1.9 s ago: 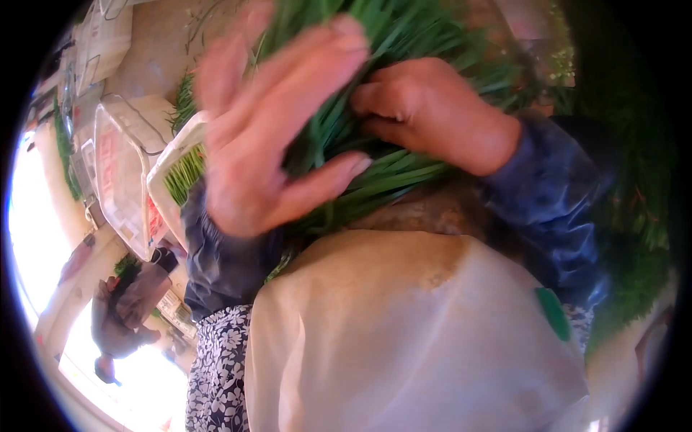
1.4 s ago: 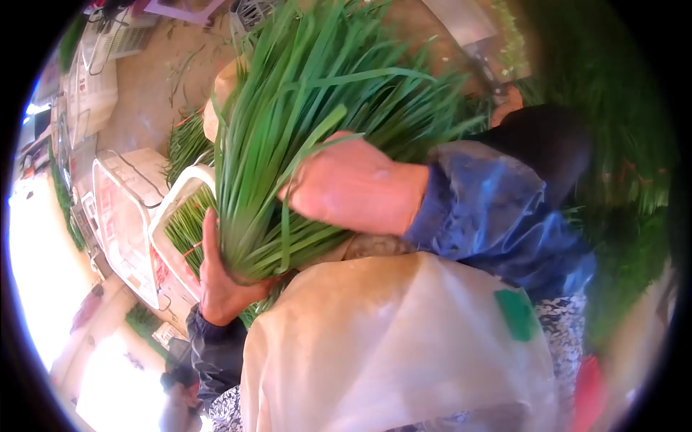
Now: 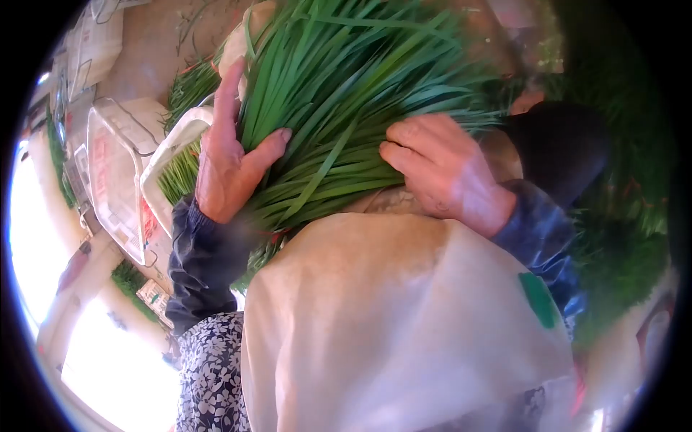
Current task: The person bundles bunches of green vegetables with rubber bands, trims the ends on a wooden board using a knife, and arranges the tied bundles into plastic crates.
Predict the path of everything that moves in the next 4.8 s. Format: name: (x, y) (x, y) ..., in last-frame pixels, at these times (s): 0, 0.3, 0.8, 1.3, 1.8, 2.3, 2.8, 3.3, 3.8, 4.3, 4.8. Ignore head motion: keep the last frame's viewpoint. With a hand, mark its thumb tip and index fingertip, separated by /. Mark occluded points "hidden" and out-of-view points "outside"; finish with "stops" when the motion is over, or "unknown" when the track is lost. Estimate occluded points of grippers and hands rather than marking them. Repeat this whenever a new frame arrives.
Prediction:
large bundle of chives tied with a red band: (324, 130) (310, 132) (319, 130) (308, 133) (306, 136) (305, 126) (343, 112) (335, 110) (337, 116) (325, 109) (334, 112)
left hand: (282, 135)/(246, 63) (274, 136)/(230, 65) (274, 121)/(230, 51) (278, 124)/(229, 53) (279, 121)/(224, 53) (291, 122)/(254, 44) (323, 132)/(311, 90) (325, 138)/(304, 84) (301, 120)/(280, 75) (319, 125)/(288, 72) (287, 108)/(269, 69)
right hand: (411, 165)/(388, 150) (405, 167)/(367, 131) (372, 106)/(371, 81) (359, 92)/(352, 67) (302, 106)/(306, 95) (313, 96)/(312, 90) (399, 172)/(385, 151) (382, 169)/(367, 129) (398, 174)/(381, 130) (367, 173)/(345, 123) (393, 184)/(378, 141)

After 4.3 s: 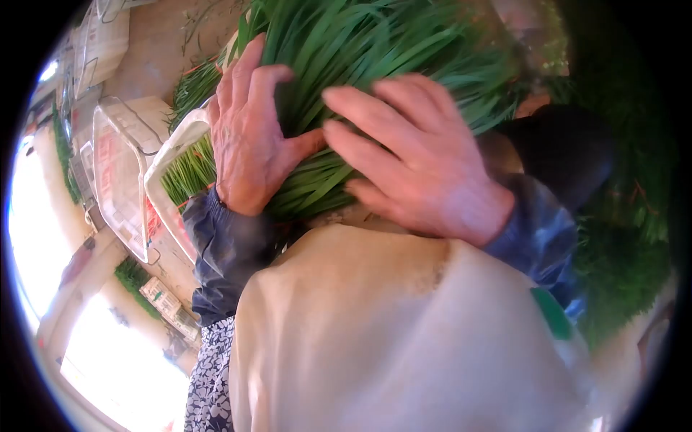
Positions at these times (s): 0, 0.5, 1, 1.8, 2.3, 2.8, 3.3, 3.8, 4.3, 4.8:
large bundle of chives tied with a red band: (324, 108) (333, 111) (343, 97) (296, 66) (302, 76) (299, 93) (305, 91) (322, 89) (324, 96) (317, 134)
left hand: (318, 124)/(286, 71) (286, 107)/(267, 67) (297, 113)/(259, 69) (254, 96)/(217, 59) (258, 97)/(220, 62) (261, 96)/(230, 55) (263, 98)/(231, 55) (265, 100)/(237, 61) (261, 209)/(216, 112) (237, 182)/(233, 93)
right hand: (366, 175)/(342, 122) (395, 187)/(378, 141) (410, 187)/(387, 144) (324, 174)/(295, 128) (310, 167)/(308, 101) (348, 78)/(338, 19) (380, 68)/outside (371, 196)/(343, 145) (370, 197)/(341, 136) (442, 160)/(382, 42)

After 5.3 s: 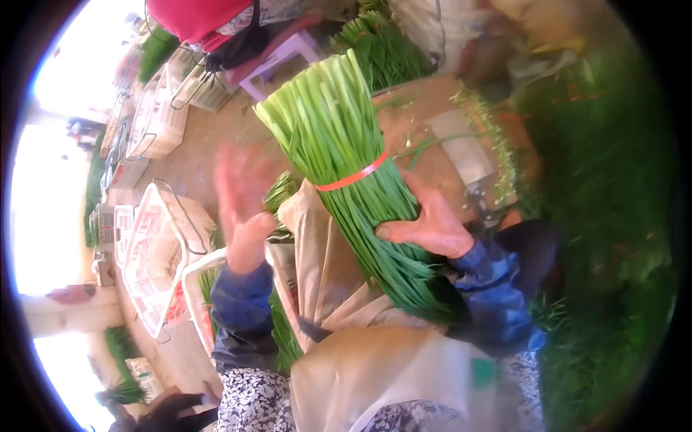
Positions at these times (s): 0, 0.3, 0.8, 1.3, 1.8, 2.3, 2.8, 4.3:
large bundle of chives tied with a red band: (362, 194) (361, 191) (405, 196) (441, 199) (367, 160) (327, 273) (288, 324) (321, 339)
left hand: (267, 219)/(228, 146) (338, 187)/(343, 136) (449, 162)/(399, 88) (476, 173)/(433, 110) (326, 173)/(330, 124) (246, 278)/(244, 260) (298, 353)/(269, 307) (301, 368)/(296, 363)
right hand: (378, 234)/(374, 174) (364, 229)/(389, 153) (400, 121)/(382, 83) (450, 113)/(447, 89) (451, 77)/(458, 31) (313, 293)/(295, 244) (291, 341)/(286, 333) (292, 389)/(306, 387)

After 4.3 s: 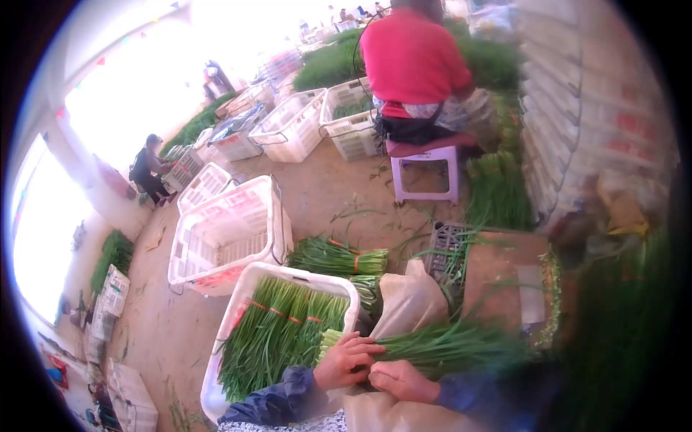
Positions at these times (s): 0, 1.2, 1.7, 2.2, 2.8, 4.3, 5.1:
large bundle of chives tied with a red band: (411, 351) (412, 345) (458, 256) (482, 282) (495, 300) (413, 329) (418, 332)
single long chive leaf: hidden hidden hidden (504, 301) (535, 346) (486, 289) (486, 289)
left hand: (368, 373)/(370, 366) (320, 362)/(326, 355) (445, 296)/(461, 235) (468, 301)/(485, 256) (478, 333)/(502, 277) (398, 355)/(405, 327) (401, 355)/(409, 325)
right hand: (370, 378)/(373, 384) (377, 369)/(371, 325) (450, 290)/(508, 236) (499, 291)/(507, 277) (573, 293)/(570, 272) (483, 325)/(480, 313) (490, 325)/(486, 326)

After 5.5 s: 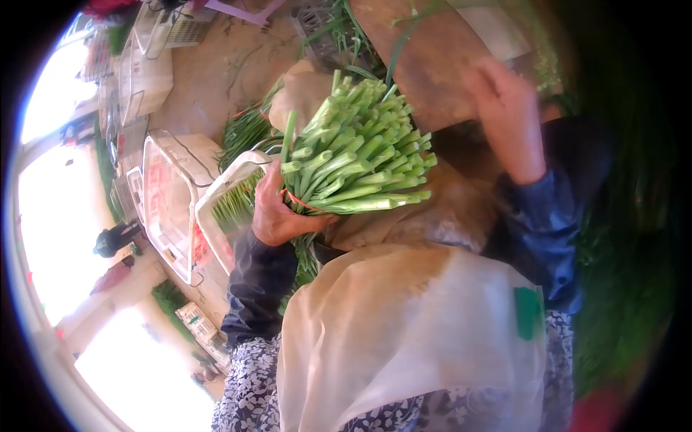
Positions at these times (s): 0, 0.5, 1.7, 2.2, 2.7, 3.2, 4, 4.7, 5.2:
large bundle of chives tied with a red band: (330, 173) (324, 181) (338, 191) (246, 133) (262, 106) (154, 175) (244, 216) (212, 205) (244, 194)
smaller bundle of chives tied with a red band: hidden hidden hidden hidden (277, 313) (277, 313) (285, 278) (295, 268) (310, 261)
left hand: (332, 218)/(311, 153) (343, 214)/(318, 139) (350, 216)/(338, 148) (240, 181)/(233, 103) (178, 277)/(168, 259) (339, 280)/(343, 284) (389, 270)/(357, 264) (371, 286)/(373, 257) (395, 288)/(374, 260)
right hand: (461, 78)/(465, 74) (428, 106)/(426, 88) (460, 119)/(456, 109) (301, 171)/(292, 57) (236, 50)/(234, 35) (163, 196)/(134, 195) (258, 209)/(227, 227) (220, 192)/(180, 212) (256, 181)/(219, 200)

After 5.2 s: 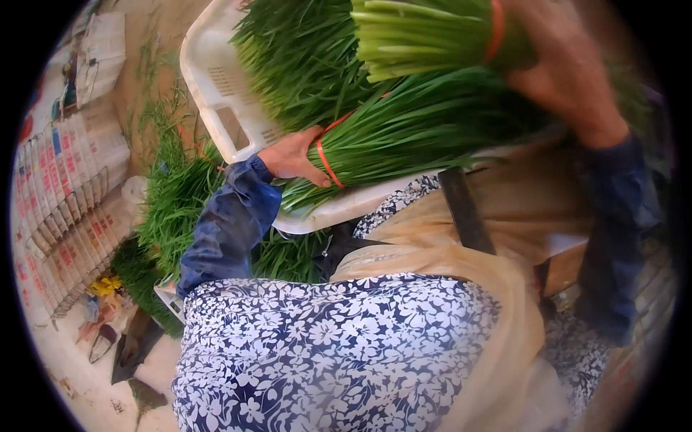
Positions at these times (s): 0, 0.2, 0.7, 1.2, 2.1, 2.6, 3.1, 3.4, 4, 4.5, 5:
large bundle of chives tied with a red band: (503, 38) (446, 21) (349, 63) (358, 86) (358, 108) (370, 113) (366, 113) (320, 27) (590, 230) (604, 315) (606, 329)
smaller bundle of chives tied with a red band: (400, 130) (402, 130) (397, 143) (393, 159) (391, 171) (383, 167) stops
left hand: (326, 188)/(333, 137) (341, 189)/(332, 145) (355, 195)/(349, 139) (352, 195)/(349, 137) (356, 200)/(346, 148) (327, 188)/(321, 156) (302, 155)/(298, 108) (250, 121)/(227, 26) (517, 192)/(592, 153) (618, 258)/(623, 196) (621, 267)/(630, 207)
right hand: (516, 63)/outside (461, 24)/outside (362, 84)/(319, 38) (331, 99)/(297, 47) (350, 125)/(305, 96) (359, 139)/(320, 108) (350, 131)/(313, 113) (348, 62)/(262, 17) (564, 252)/(604, 237) (588, 335)/(607, 335) (599, 345)/(613, 351)

